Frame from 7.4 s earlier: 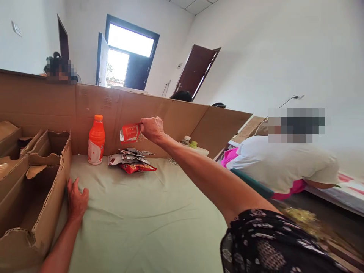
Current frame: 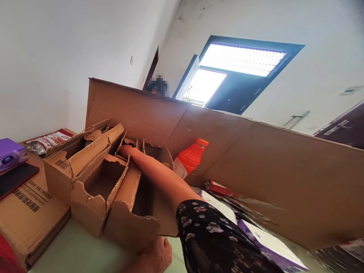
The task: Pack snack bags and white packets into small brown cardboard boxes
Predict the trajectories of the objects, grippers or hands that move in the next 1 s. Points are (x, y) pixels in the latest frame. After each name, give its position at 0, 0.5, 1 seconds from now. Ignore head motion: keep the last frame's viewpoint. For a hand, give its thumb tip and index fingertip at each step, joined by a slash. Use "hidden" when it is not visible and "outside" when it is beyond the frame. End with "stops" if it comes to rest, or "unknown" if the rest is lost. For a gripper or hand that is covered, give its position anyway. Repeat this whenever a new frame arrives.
right hand: (117, 158)/(117, 153) (126, 149)/(126, 144) (201, 145)/(194, 147)

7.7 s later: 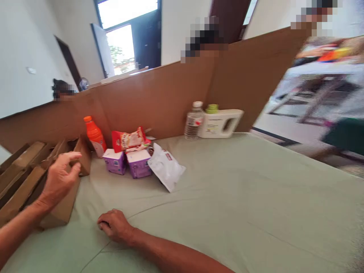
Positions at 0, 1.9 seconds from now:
left hand: (79, 161)/(82, 155) (87, 147)/(85, 146)

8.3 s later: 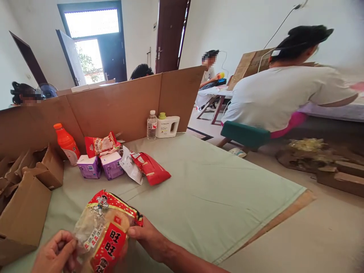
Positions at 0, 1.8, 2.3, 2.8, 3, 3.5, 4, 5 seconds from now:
rice cracker bag: (105, 234) (140, 164) stops
small brown cardboard box: (23, 216) (23, 216) (23, 216) (24, 224) (68, 240) (108, 259) (106, 223) (103, 226)
left hand: (79, 236)/(75, 250) outside outside outside/(6, 257) outside outside outside/(82, 249) outside/(74, 258)
right hand: (129, 234)/(113, 213) (148, 176)/(148, 164) unknown

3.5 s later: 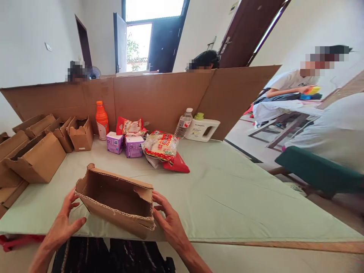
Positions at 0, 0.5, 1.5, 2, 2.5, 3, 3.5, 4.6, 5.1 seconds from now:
rice cracker bag: (161, 146) (161, 146) (161, 146) (161, 146) (161, 146) (161, 146) (161, 146) (158, 142) (182, 137)
small brown cardboard box: (115, 200) (119, 180) (116, 181) (122, 181) (119, 179) (119, 179) (120, 174) (119, 176) (115, 172)
left hand: (83, 213)/(76, 189) (108, 198)/(101, 185) (101, 198)/(95, 188) (87, 176)/(93, 171) (88, 172)/(91, 175) (83, 178)/(86, 173) (88, 172)/(93, 167) (104, 184)/(104, 163) (96, 176)/(97, 159)
right hand: (153, 206)/(149, 195) (147, 205)/(145, 184) (150, 197)/(143, 188) (142, 159)/(137, 162) (131, 163)/(131, 155) (143, 157)/(140, 155) (140, 164)/(141, 160) (159, 158)/(156, 143) (185, 139)/(185, 133)

